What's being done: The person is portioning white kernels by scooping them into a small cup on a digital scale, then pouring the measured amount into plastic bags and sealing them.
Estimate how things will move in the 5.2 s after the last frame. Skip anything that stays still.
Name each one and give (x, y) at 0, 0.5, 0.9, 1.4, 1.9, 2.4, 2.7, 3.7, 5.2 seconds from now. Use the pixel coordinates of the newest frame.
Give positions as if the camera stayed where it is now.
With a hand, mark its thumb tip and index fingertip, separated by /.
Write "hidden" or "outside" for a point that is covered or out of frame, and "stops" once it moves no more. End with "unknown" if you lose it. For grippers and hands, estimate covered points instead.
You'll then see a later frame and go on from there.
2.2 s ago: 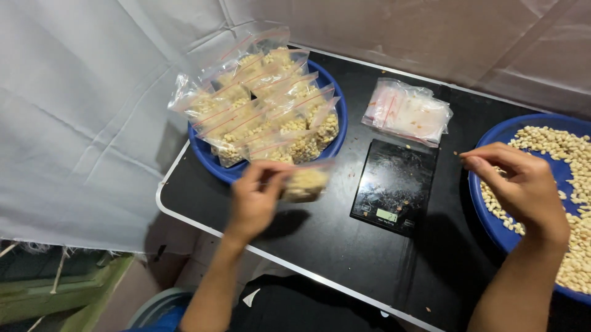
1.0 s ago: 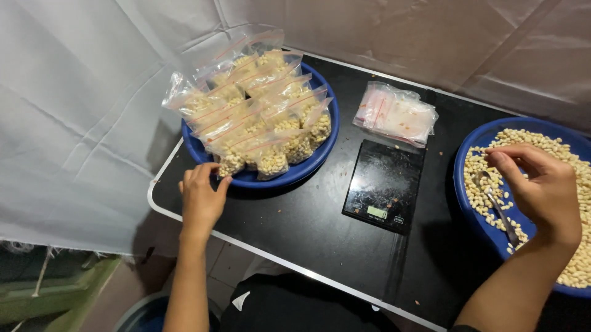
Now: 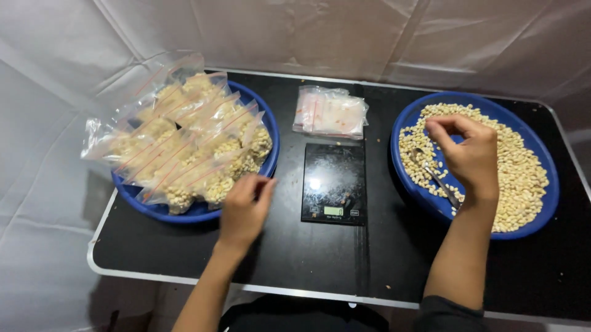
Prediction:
clear zip bag with red seal: hidden hidden hidden (329, 110) (349, 82) (350, 78) (348, 113) (336, 92) (332, 97)
left hand: (274, 185)/(271, 185) (318, 126)/(305, 121) (310, 119)/(306, 119) (299, 108)/(300, 110) (344, 99)/(342, 95) (370, 107)/(358, 107) (337, 103)/(332, 81) (309, 82)/(304, 70) (307, 83)/(300, 71)
right hand: (428, 122)/(427, 123) (439, 127)/(432, 118) (439, 124)/(431, 116) (428, 124)/(420, 117) (369, 99)/(367, 93) (378, 90)/(375, 86) (380, 97)/(378, 95) (382, 86)/(370, 82) (361, 108)/(372, 102)

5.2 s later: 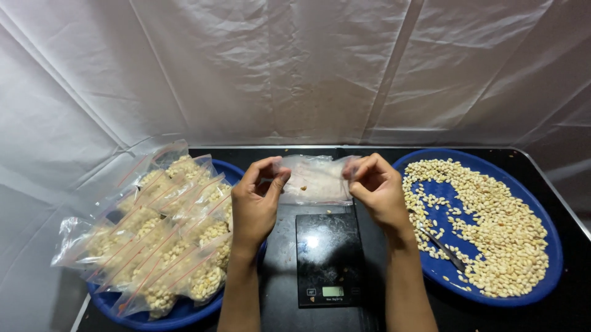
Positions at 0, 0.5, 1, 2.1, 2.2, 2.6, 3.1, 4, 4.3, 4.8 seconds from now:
clear zip bag with red seal: (316, 180) (320, 174) (316, 180) (318, 184) (318, 182) (320, 177) (323, 170) (318, 245) (318, 245) (311, 243)
left hand: (289, 171)/(281, 159) (289, 169)/(286, 156) (297, 177)/(280, 157) (290, 167)/(288, 170) (289, 165)/(289, 171) (289, 166)/(289, 161) (292, 175)/(280, 154) (311, 182)/(300, 158) (315, 193)/(307, 172) (299, 197)/(289, 174)
right hand: (346, 185)/(357, 179) (356, 171)/(370, 142) (340, 176)/(359, 145) (346, 187)/(356, 149) (347, 189)/(358, 151) (355, 183)/(368, 147) (359, 180)/(375, 144) (345, 197)/(343, 182) (330, 221)/(328, 208) (305, 296)/(303, 269)

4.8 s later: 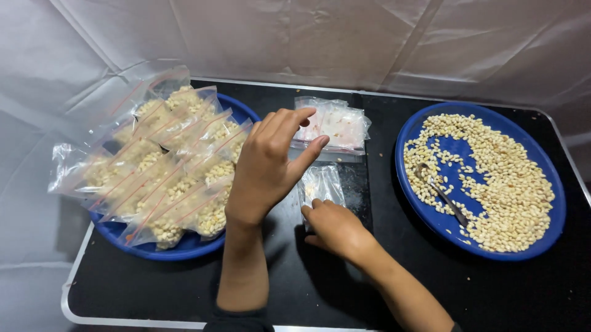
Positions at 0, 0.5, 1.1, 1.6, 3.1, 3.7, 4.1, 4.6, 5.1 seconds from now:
clear zip bag with red seal: (321, 191) (321, 191) (320, 180) (369, 164) (396, 136) (394, 133) (395, 130) (385, 138) (380, 139)
left hand: (325, 140)/(316, 112) (318, 140)/(307, 113) (327, 151)/(314, 119) (370, 207)/(386, 129) (353, 137)/(349, 134) (354, 128)/(347, 132) (357, 129)/(348, 132) (349, 128)/(345, 116) (340, 118)/(339, 113)
right hand: (310, 241)/(309, 216) (328, 229)/(319, 212) (339, 182)/(339, 182) (380, 165)/(389, 154) (424, 137)/(441, 130) (425, 134)/(426, 125) (426, 140)/(403, 132) (412, 142)/(407, 143) (405, 147)/(402, 149)

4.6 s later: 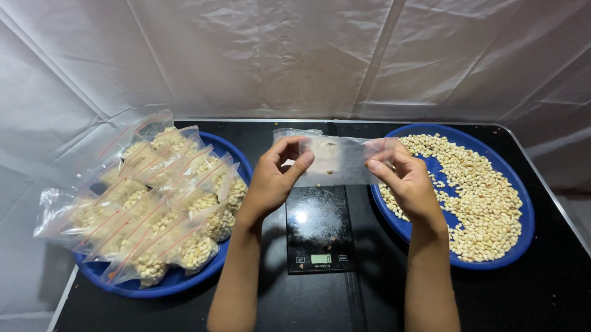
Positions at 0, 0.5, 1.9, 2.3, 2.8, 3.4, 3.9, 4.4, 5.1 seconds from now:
clear zip bag with red seal: (340, 160) (335, 162) (339, 163) (341, 175) (326, 176) (314, 163) (313, 161) (311, 160) (307, 161)
metal spoon: (418, 212) (418, 212) (418, 212) (418, 212) (418, 212) (413, 192) (496, 182) (437, 179) (471, 168)
left hand: (312, 155)/(309, 144) (304, 146)/(303, 142) (336, 176)/(311, 134) (350, 195)/(346, 146) (359, 216)/(333, 134) (348, 185)/(319, 132) (343, 187)/(322, 132) (340, 176)/(317, 132) (333, 172)/(313, 136)
right hand: (370, 163)/(367, 164) (365, 167)/(363, 170) (366, 165)/(364, 165) (337, 184)/(332, 179) (422, 154)/(424, 158) (415, 203)/(419, 201) (492, 200)/(500, 190) (448, 188)/(441, 182) (485, 179)/(473, 169)

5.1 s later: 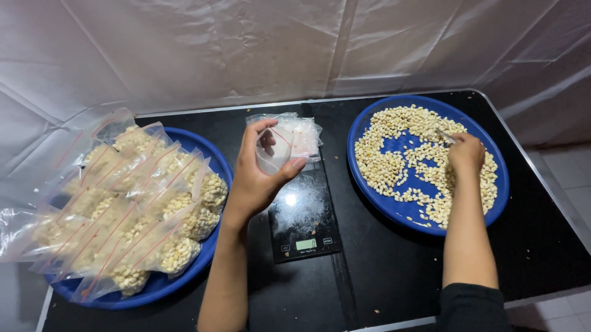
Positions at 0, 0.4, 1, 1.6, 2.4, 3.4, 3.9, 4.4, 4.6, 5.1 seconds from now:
clear zip bag with red seal: (273, 152) (289, 155) (287, 156) (289, 159) (292, 157) (320, 160) (305, 153) (292, 150) (294, 151) (304, 154)
metal spoon: (447, 136) (406, 154) (411, 136) (396, 145) (404, 141) (356, 164) (433, 132) (421, 165) (406, 167) (412, 164)
left hand: (302, 161)/(278, 124) (321, 170)/(292, 129) (317, 171)/(289, 126) (325, 191)/(289, 131) (322, 169)/(296, 135) (344, 171)/(318, 143) (327, 163)/(301, 133) (318, 160)/(286, 127) (320, 161)/(288, 128) (326, 167)/(300, 135)
right hand: (461, 146)/(450, 137) (418, 144)/(420, 148) (424, 147)/(426, 148) (401, 152)/(398, 141) (430, 126)/(413, 135) (342, 158)/(340, 162) (462, 131)/(445, 132) (447, 165)/(432, 163) (428, 163)/(412, 163) (443, 159)/(423, 162)

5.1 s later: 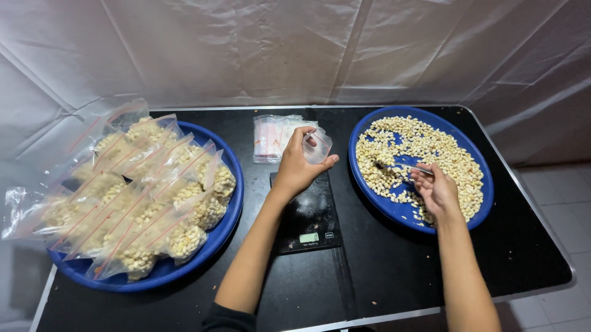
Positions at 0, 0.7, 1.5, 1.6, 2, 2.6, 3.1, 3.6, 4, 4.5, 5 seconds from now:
clear zip bag with red seal: (316, 148) (328, 158) (325, 156) (324, 158) (316, 161) (313, 176) (324, 175) (324, 174) (318, 176) (307, 179) (302, 180)
metal spoon: (408, 167) (390, 146) (415, 142) (425, 155) (422, 189) (400, 174) (420, 161) (366, 160) (387, 165) (436, 198) (429, 214)
left hand: (337, 160)/(313, 131) (346, 175)/(327, 144) (342, 170)/(321, 143) (338, 172)/(321, 140) (328, 171)/(312, 145) (332, 185)/(307, 155) (343, 184)/(319, 155) (342, 186)/(320, 154) (338, 184)/(313, 155) (324, 190)/(299, 159) (319, 188)/(295, 159)
right hand: (437, 163)/(419, 165) (430, 130)/(408, 137) (446, 134)/(428, 140) (451, 147)/(439, 151) (443, 186)/(436, 189) (418, 170)/(407, 171) (458, 158)/(438, 160) (398, 146)/(381, 152) (409, 170)/(397, 172) (461, 189)/(457, 196) (446, 210)/(442, 216)

